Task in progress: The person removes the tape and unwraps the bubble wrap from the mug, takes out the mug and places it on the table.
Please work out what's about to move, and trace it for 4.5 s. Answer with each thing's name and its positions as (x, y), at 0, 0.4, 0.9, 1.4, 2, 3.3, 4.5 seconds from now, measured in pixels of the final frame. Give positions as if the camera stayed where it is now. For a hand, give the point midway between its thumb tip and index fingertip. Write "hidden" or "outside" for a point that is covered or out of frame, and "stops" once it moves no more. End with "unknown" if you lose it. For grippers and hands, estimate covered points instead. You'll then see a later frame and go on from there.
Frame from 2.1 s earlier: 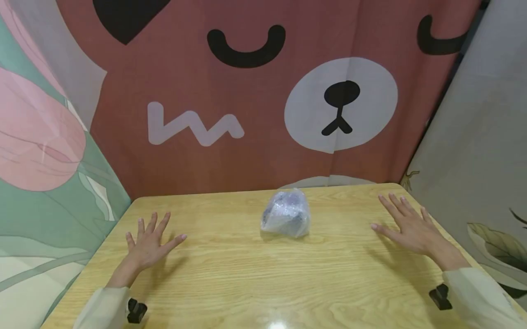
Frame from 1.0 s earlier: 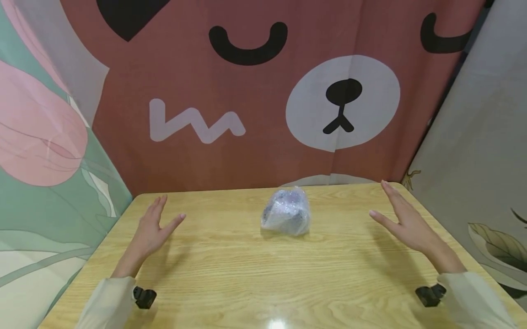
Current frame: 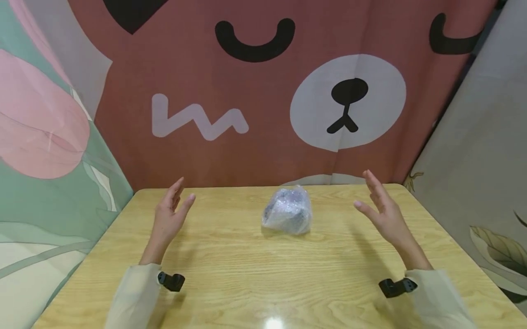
left hand: (191, 187) (204, 186) (222, 186) (234, 188) (250, 191) (272, 192) (280, 194)
right hand: (364, 187) (351, 189) (339, 192) (329, 195) (320, 198) (308, 196) (302, 195)

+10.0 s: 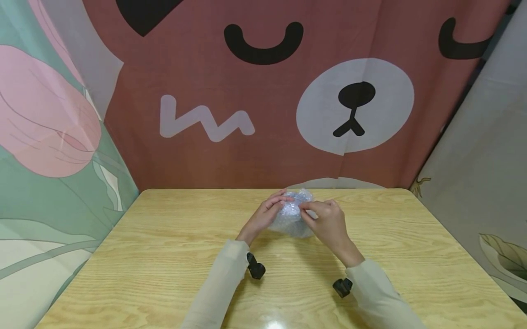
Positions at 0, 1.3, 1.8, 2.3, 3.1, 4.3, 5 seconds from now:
right hand: (303, 209) (294, 222) (292, 226) (292, 230) (290, 233) (287, 227) (296, 205)

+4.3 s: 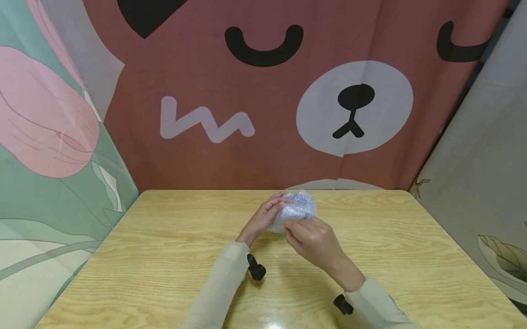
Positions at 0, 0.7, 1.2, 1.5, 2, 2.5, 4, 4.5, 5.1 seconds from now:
right hand: (288, 228) (296, 206) (305, 203) (306, 203) (307, 206) (307, 208) (310, 206) (315, 203) (323, 201)

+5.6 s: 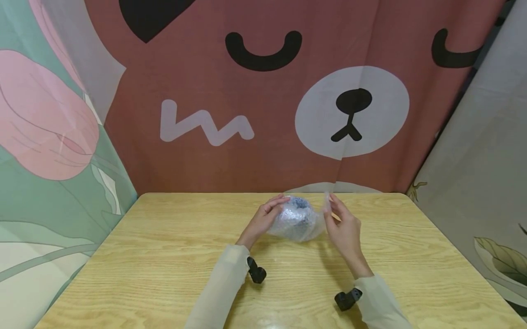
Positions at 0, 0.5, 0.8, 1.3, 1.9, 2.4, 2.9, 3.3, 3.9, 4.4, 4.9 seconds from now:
clear bubble wrap: (299, 220) (303, 221) (306, 222) (307, 222) stops
right hand: (330, 203) (341, 204) (348, 204) (350, 209) (354, 214) (357, 219) (357, 223) (357, 225) (356, 227) (359, 222) (359, 211)

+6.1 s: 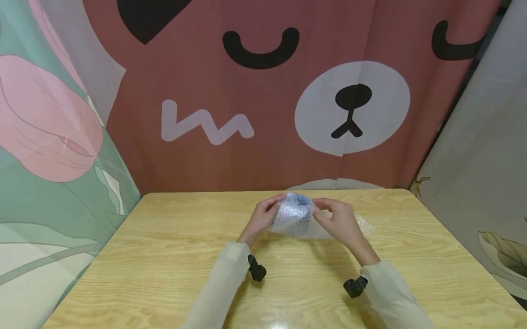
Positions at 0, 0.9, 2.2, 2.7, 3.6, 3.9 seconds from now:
right hand: (315, 206) (311, 210) (311, 205) (305, 206) (305, 211) (304, 213)

